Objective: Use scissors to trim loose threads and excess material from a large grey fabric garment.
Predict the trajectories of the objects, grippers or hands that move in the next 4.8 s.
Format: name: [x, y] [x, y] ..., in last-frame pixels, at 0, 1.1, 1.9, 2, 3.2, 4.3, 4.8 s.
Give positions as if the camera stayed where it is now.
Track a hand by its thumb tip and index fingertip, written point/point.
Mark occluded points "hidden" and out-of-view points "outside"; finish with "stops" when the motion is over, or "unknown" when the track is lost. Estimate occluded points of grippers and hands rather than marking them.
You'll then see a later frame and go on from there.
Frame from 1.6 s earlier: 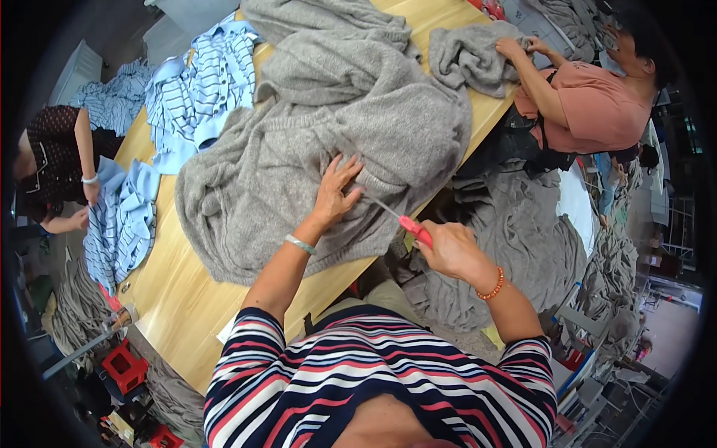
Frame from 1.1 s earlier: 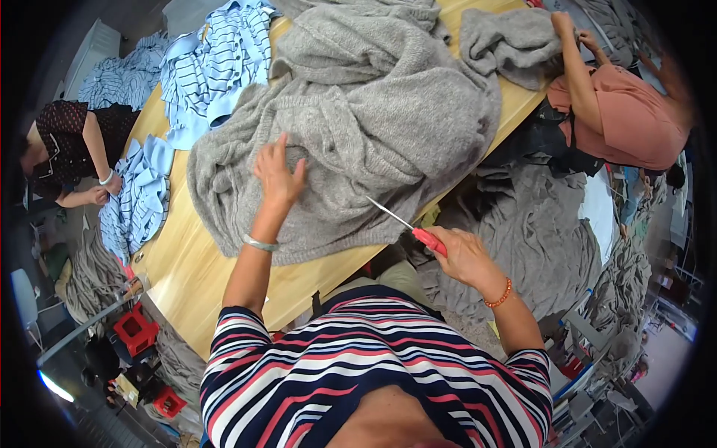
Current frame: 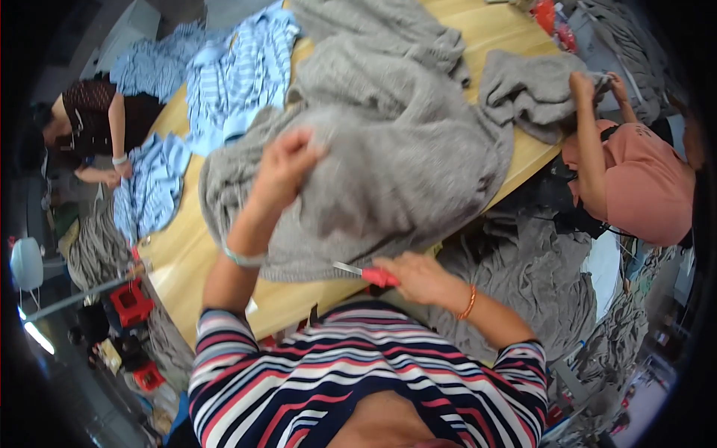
red-handled trimming tool: [370, 274] [459, 231] [413, 299] [417, 296] [431, 294] [379, 283] [401, 265]
grey knit cardigan: [392, 174] [447, 132] stops
grey knit cardigan: [286, 241] [314, 210] [328, 218] [330, 213] [321, 205] [326, 193] [315, 198]
left hand: [319, 149]/[326, 137] [352, 251]/[356, 245] [378, 250]/[391, 235] [386, 247]/[401, 232] [391, 254]/[404, 235] [226, 224]/[224, 226] [223, 234]/[219, 237]
right hand: [398, 280]/[385, 265] [460, 251]/[463, 224] [414, 318]/[420, 298] [419, 317]/[426, 296] [432, 317]/[437, 297] [385, 297]/[378, 277] [408, 281]/[399, 260]

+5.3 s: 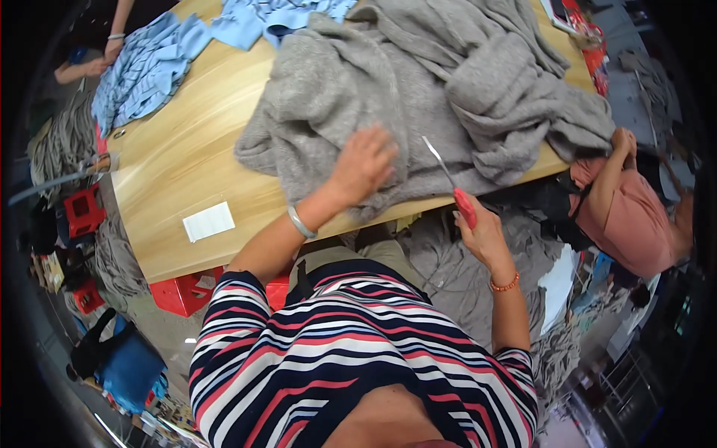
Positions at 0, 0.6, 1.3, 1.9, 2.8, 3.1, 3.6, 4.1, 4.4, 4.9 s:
red-handled trimming tool: [459, 196] [449, 201] [416, 213] [400, 238] [397, 237] [387, 230] [396, 257] [397, 244] [403, 254] [397, 245]
left hand: [392, 174]/[400, 151] [348, 145]/[348, 139] [363, 169]/[368, 141] [368, 189]/[377, 161] [367, 189]/[382, 166] [366, 190]/[381, 167] [364, 213]/[379, 190] [363, 214]/[378, 195] [366, 203]/[377, 184] [368, 188]/[372, 177]
right hand: [460, 213]/[460, 191] [456, 219]/[454, 195] [432, 228]/[427, 208] [413, 257]/[414, 238] [396, 260]/[401, 244] [386, 257]/[394, 241] [397, 274]/[405, 257] [400, 265]/[406, 246] [404, 274]/[411, 256] [403, 268]/[408, 250]

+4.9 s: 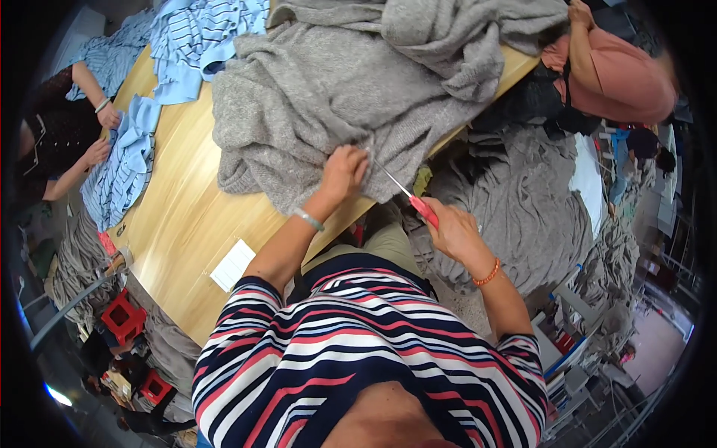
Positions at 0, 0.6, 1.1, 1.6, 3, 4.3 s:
red-handled trimming tool: [416, 203] [384, 214] outside [446, 104] [386, 214] [361, 230]
grey knit cardigan: [334, 106] [324, 102] [425, 17] stops
grey knit cardigan: [235, 177] [235, 177] [293, 99] [308, 109] [289, 132] [299, 113]
left hand: [364, 164]/[363, 151] [378, 162]/[375, 160] [327, 133]/[321, 113] [313, 175]/[316, 166] [332, 168]/[329, 166] [321, 201]/[317, 185]
right hand: [431, 222]/[428, 203] [404, 223]/[389, 206] outside [449, 115]/[446, 85] [404, 227]/[391, 207] [382, 236]/[376, 224]

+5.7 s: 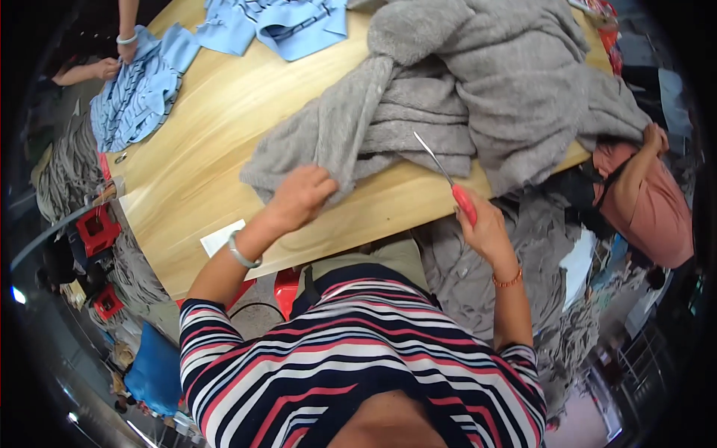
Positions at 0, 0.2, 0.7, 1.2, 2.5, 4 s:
red-handled trimming tool: [458, 194] [452, 198] [446, 212] [431, 203] [425, 189] [406, 181]
grey knit cardigan: [353, 129] [360, 133] [366, 137] [369, 142] stops
left hand: [320, 188]/[330, 180] [354, 190]/[356, 177] [368, 113]/[369, 109] [363, 130]/[371, 129] [367, 133]/[374, 127] [356, 101]/[360, 103]
right hand: [461, 210]/[459, 186] [457, 214]/[456, 190] [452, 228]/[450, 205] [446, 224]/[442, 202] [436, 213]/[434, 191] [432, 201]/[425, 178]

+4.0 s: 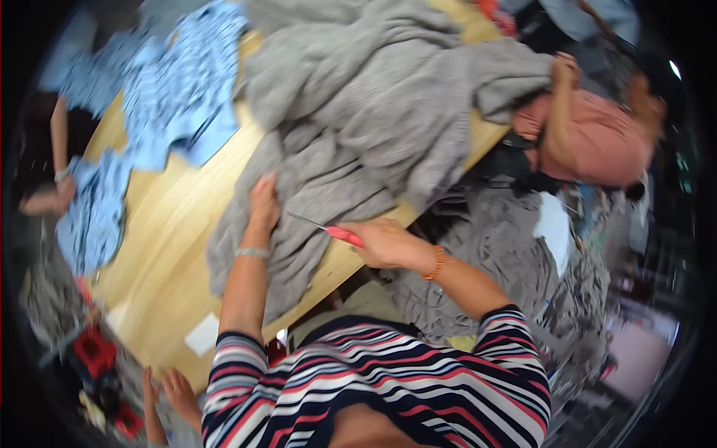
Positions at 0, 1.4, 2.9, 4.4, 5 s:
red-handled trimming tool: [335, 232] [354, 244] [293, 247] [433, 30] [409, 90]
grey knit cardigan: [392, 112] [392, 112] [263, 295] [222, 223] [214, 221]
grey knit cardigan: [297, 207] [300, 212] [259, 160] [363, 14] [383, 21]
left hand: [279, 173]/[284, 173] [283, 213]/[283, 209] [203, 340]/[179, 339] [211, 215]/[183, 202] [358, 67]/[326, 51]
right hand: [363, 242]/[352, 223] [378, 248]/[364, 231] [315, 253]/[290, 238] [432, 36]/[433, 29] [408, 99]/[405, 99]

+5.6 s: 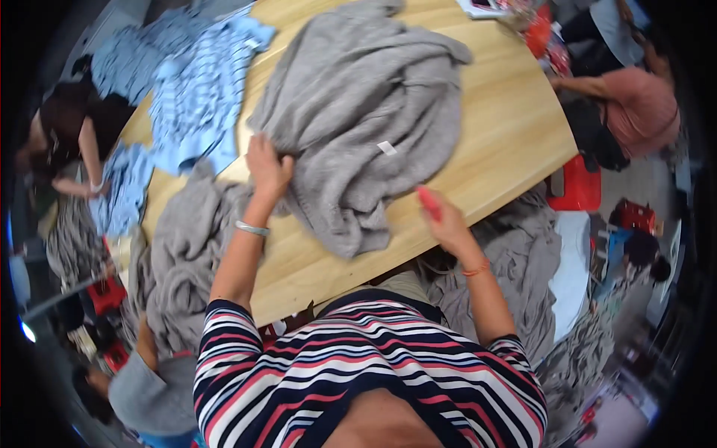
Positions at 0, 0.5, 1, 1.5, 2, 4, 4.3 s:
red-handled trimming tool: [426, 198] [447, 153] [467, 149] [475, 139] [466, 131] [419, 151] [422, 159]
grey knit cardigan: [358, 123] [350, 128] [381, 108] [377, 102] [362, 103] [359, 108] [345, 116]
left hand: [293, 160]/[270, 136] [306, 188]/[279, 168] [327, 162]/[335, 148] [359, 182]/[368, 167] [283, 132]/[282, 120] [345, 141]/[346, 106] [353, 141]/[353, 114]
right hand: [422, 208]/[421, 191] [442, 163]/[435, 144] [465, 160]/[457, 142] [483, 151]/[474, 135] [472, 143]/[462, 125] [432, 171]/[423, 158] [437, 172]/[437, 160]

